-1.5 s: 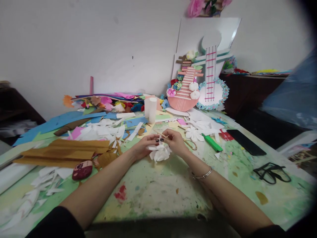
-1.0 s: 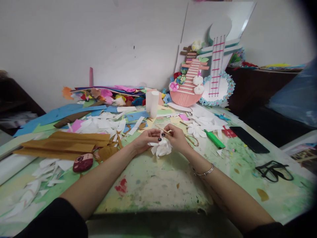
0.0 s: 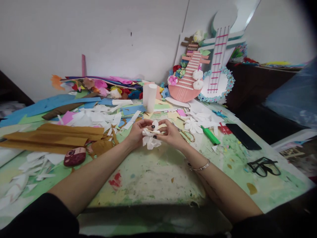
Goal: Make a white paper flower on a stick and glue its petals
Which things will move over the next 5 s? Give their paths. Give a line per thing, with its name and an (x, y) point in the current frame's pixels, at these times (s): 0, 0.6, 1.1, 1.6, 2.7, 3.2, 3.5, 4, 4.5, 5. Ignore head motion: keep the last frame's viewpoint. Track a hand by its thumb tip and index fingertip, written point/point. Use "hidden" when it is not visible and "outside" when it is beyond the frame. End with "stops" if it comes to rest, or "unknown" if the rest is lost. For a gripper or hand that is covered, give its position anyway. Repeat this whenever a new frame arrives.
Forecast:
white paper flower: (152, 138) (152, 139) (151, 140) (154, 145) (152, 145) (152, 142) (152, 141) (154, 141) stops
left hand: (155, 127)/(153, 124) (155, 132)/(156, 122) (156, 132)/(155, 124) (159, 134)/(158, 125) (159, 137)/(158, 124) (158, 129)/(156, 125) (157, 130)/(155, 125) (158, 132)/(156, 126) (159, 134)/(157, 129) (159, 132)/(158, 128)
right hand: (155, 136)/(158, 126) (153, 139)/(157, 126) (152, 139)/(155, 126) (165, 129)/(157, 127) (165, 132)/(155, 129) (164, 131)/(154, 128) (163, 130)/(155, 127) (161, 131)/(162, 135) stops

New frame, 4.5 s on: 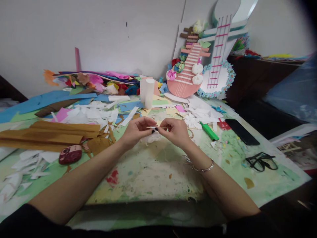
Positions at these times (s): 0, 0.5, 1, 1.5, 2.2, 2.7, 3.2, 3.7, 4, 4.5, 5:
white paper flower: (153, 137) (153, 138) (153, 138) (152, 139) (151, 139) (151, 139) (151, 140) (151, 138) (152, 138) (152, 137) (152, 130)
left hand: (156, 131)/(154, 125) (157, 129)/(155, 125) (156, 129)/(153, 125) (155, 129)/(154, 125) (155, 130)/(152, 125) (152, 124)/(152, 125) (153, 130)/(152, 128) (153, 131)/(152, 126) (154, 130)/(153, 127) (153, 126)/(154, 126) (151, 133)/(156, 121)

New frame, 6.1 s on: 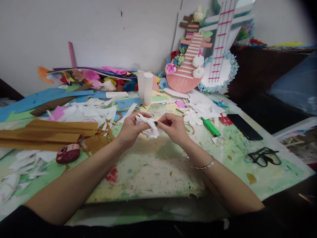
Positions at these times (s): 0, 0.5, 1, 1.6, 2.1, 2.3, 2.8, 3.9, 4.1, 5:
white paper flower: (150, 127) (150, 127) (148, 126) (149, 124) (150, 122) (154, 132) (153, 136) stops
thin wooden stick: (159, 122) (160, 121) (159, 121) (159, 120) (165, 108) (166, 112) (161, 119) (157, 117) (156, 118) (156, 122)
left hand: (153, 125)/(150, 118) (153, 125)/(149, 117) (153, 125)/(148, 117) (151, 123)/(147, 116) (151, 125)/(150, 122) (155, 128)/(154, 129) (153, 132)/(157, 131) (156, 130)/(153, 128) (156, 130)/(153, 128) (156, 127)/(151, 128)
right hand: (156, 123)/(159, 126) (156, 122)/(159, 125) (157, 122)/(158, 125) (159, 120)/(157, 122) (168, 111)/(165, 114) (158, 120)/(160, 116) (160, 130)/(156, 122) (157, 128)/(157, 118) (157, 129)/(155, 119) (158, 130)/(154, 121)

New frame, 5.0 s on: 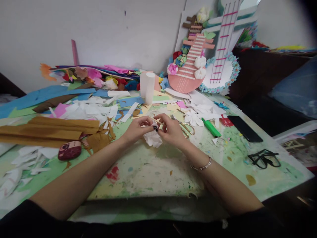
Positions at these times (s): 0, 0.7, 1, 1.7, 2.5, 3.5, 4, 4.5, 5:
white paper flower: (153, 136) (153, 137) (153, 138) (157, 137) (157, 135) (158, 132) (157, 132) (153, 133) (154, 133)
left hand: (157, 127)/(152, 127) (157, 126)/(154, 125) (157, 125)/(155, 126) (158, 137)/(157, 127) (158, 136)/(157, 128) (158, 133)/(154, 128) (158, 133)/(153, 123) (155, 123)/(151, 120) (156, 123)/(154, 124)
right hand: (159, 130)/(155, 120) (158, 134)/(154, 123) (159, 133)/(155, 123) (159, 130)/(156, 120) (158, 132)/(157, 120) (163, 116)/(161, 123) (167, 121)/(158, 117) (161, 123)/(153, 122) (161, 124)/(153, 122)

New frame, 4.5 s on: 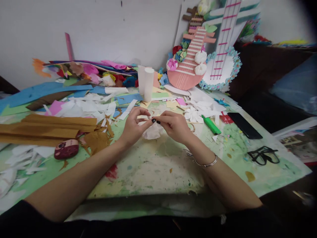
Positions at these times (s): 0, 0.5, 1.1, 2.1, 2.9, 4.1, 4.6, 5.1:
left hand: (155, 120)/(150, 117) (155, 120)/(153, 121) (155, 122)/(153, 122) (158, 126)/(157, 123) (155, 123)/(154, 123) (156, 124)/(153, 125) (158, 128)/(154, 126) (155, 123)/(154, 126)
right hand: (161, 120)/(152, 119) (160, 121)/(152, 120) (161, 122)/(154, 121) (158, 121)/(156, 122) (161, 122)/(154, 121) (158, 123)/(154, 123) (159, 124)/(156, 126) (161, 124)/(155, 123)

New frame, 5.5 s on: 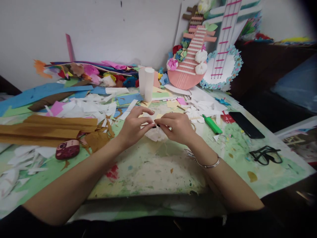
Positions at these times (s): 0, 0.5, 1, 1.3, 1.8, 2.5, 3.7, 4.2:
white paper flower: (156, 133) (156, 132) (157, 132) (156, 131) (150, 123) (151, 129) (160, 138) (159, 138)
thin wooden stick: (159, 124) (157, 124) (160, 122) (159, 122) (165, 104) (171, 113) (173, 113) (169, 114)
left hand: (155, 123)/(153, 126) (154, 123)/(150, 123) (154, 125)/(157, 122) (153, 123)/(159, 119) (144, 116)/(147, 116) (149, 121)/(149, 119) (157, 131)/(156, 130) (155, 135)/(154, 131)
right hand: (160, 123)/(155, 123) (156, 125)/(154, 125) (158, 122)/(157, 126) (158, 122)/(157, 125) (168, 115)/(169, 112) (156, 130)/(153, 125) (157, 122)/(161, 125) (158, 122)/(160, 123)

